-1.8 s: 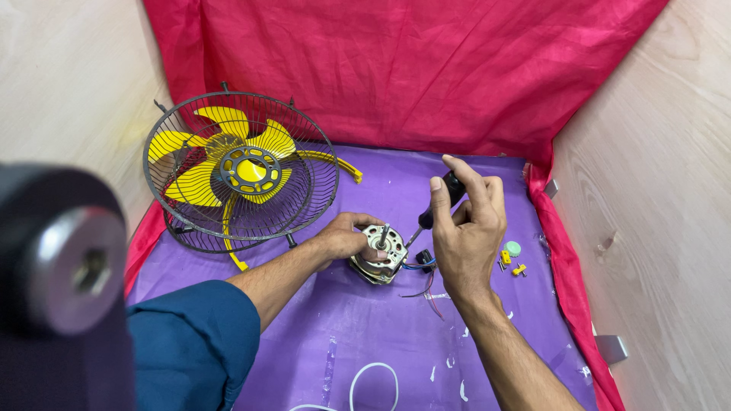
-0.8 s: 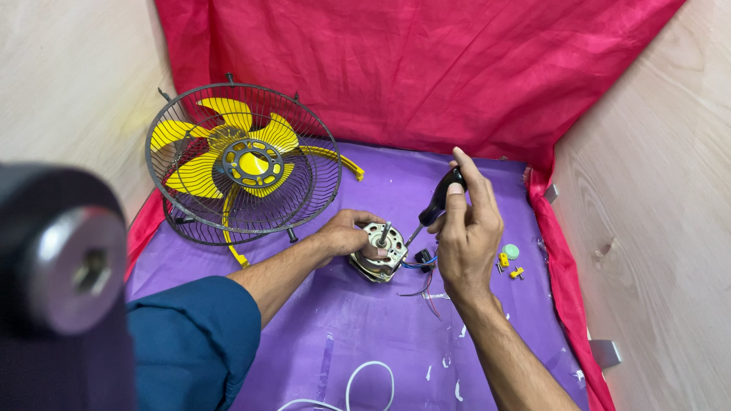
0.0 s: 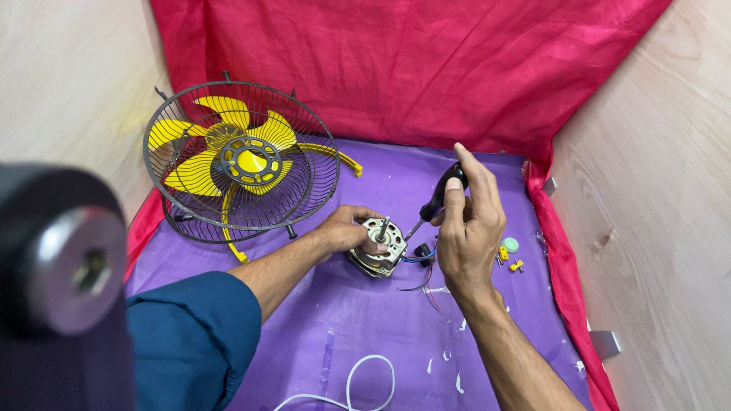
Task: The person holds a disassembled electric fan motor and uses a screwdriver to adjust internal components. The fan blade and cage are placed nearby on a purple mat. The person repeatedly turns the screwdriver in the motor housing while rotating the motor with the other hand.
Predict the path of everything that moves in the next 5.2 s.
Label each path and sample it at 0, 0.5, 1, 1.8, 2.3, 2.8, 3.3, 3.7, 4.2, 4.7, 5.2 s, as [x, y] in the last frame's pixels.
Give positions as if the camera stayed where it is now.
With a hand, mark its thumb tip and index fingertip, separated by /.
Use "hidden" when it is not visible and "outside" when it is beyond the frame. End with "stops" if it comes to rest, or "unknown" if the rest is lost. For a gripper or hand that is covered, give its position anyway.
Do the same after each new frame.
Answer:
black-handled screwdriver: [434, 204] [438, 205] [435, 206] [435, 204] [440, 207] [438, 207] [431, 207] [434, 211] [437, 221] [442, 221] [463, 214]
left hand: [383, 253]/[382, 221] [381, 251]/[382, 220] [381, 250]/[383, 220] [379, 251]/[382, 220] [383, 251]/[376, 208] [378, 250]/[375, 202] [381, 250]/[365, 201] [381, 250]/[354, 208] [376, 245]/[361, 206] [369, 242]/[339, 223] [372, 219]/[357, 204]
right hand: [452, 178]/[456, 146] [452, 180]/[459, 147] [439, 177]/[449, 154] [439, 175]/[452, 147] [449, 179]/[461, 147] [451, 185]/[465, 147] [439, 180]/[455, 150] [438, 184]/[453, 156] [447, 195]/[465, 156] [446, 190]/[467, 163] [487, 178]/[513, 157]

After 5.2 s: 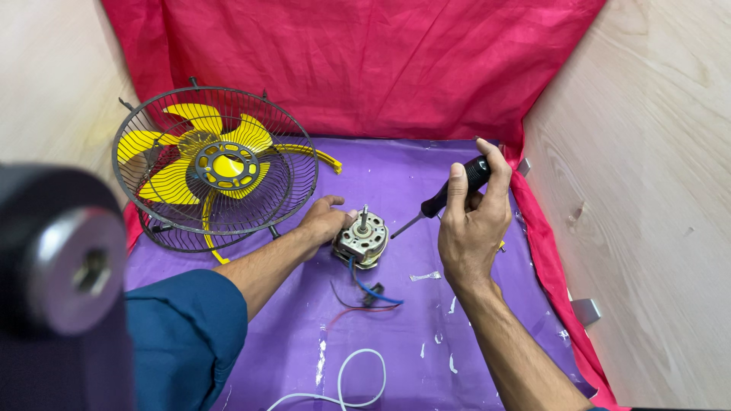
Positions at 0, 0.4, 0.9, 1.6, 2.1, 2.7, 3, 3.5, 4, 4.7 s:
black-handled screwdriver: [437, 202] [428, 208] [422, 210] [419, 208] [406, 206] [407, 202] [410, 202] [411, 208] stops
left hand: [355, 214]/[341, 201] [362, 229]/[347, 218] [361, 227]/[354, 221] stops
right hand: [458, 166]/[481, 144] [439, 174]/[462, 150] [430, 178]/[453, 153] [423, 174]/[446, 149] [405, 177]/[416, 151] [409, 176]/[419, 145] [418, 174]/[423, 143] [414, 175]/[424, 149] [415, 175]/[425, 143] [410, 171]/[419, 155]

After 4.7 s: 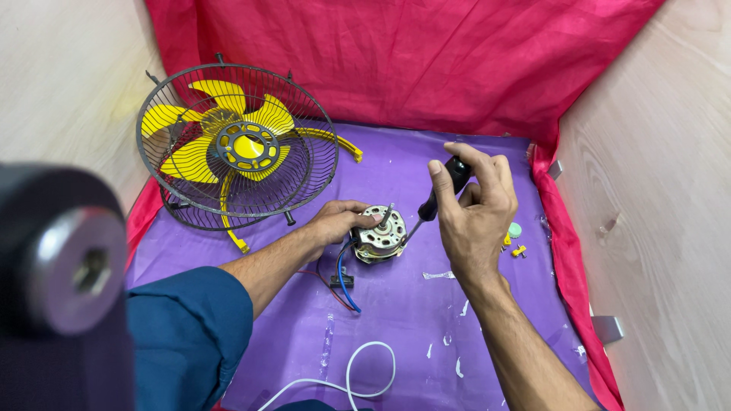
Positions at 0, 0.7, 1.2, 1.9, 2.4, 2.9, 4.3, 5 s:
right hand: [437, 165]/[448, 148] [437, 175]/[450, 145] [438, 174]/[451, 149] [440, 178]/[450, 143] [445, 175]/[459, 141] [442, 171]/[453, 141] [455, 173]/[465, 138] [450, 172]/[463, 147]

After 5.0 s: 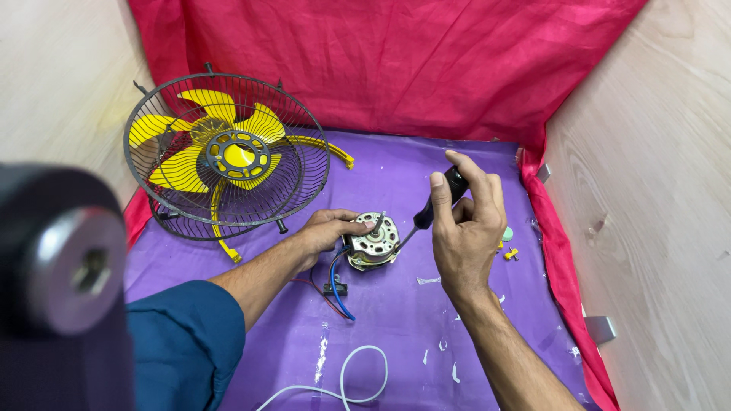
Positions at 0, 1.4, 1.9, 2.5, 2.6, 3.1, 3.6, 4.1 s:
right hand: [438, 177]/[449, 153] [434, 180]/[453, 152] [448, 181]/[465, 144] [436, 180]/[452, 153] [440, 184]/[455, 150] [446, 184]/[464, 148] [423, 183]/[443, 155] [425, 173]/[437, 146]

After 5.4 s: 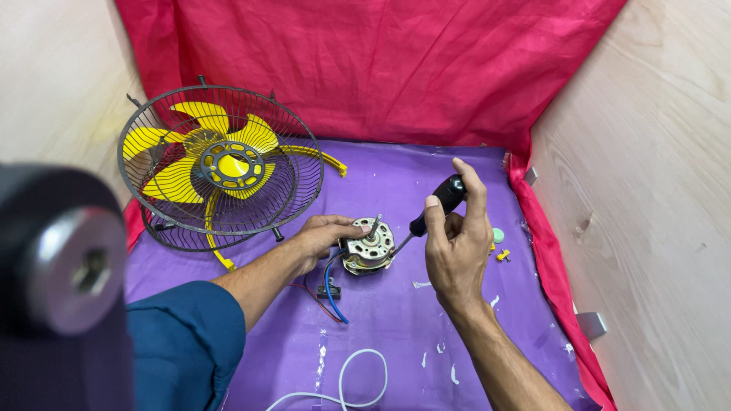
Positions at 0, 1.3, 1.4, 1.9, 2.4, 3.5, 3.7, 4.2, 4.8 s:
black-handled screwdriver: [425, 220] [433, 214] [432, 215] [434, 215] [420, 215] [425, 206] [433, 206] [421, 206] [419, 202]
left hand: [366, 232]/[361, 228] [381, 225]/[376, 218] [381, 224]/[376, 218] [381, 224]/[375, 217] [373, 220]/[376, 215] [371, 229]/[375, 210] stops
right hand: [431, 199]/[458, 160] [438, 189]/[471, 161] [436, 191]/[467, 162] [441, 191]/[474, 163] [416, 195]/[442, 164] [425, 178]/[447, 149] [435, 176]/[458, 147] [418, 179]/[429, 150] [430, 176]/[426, 146]

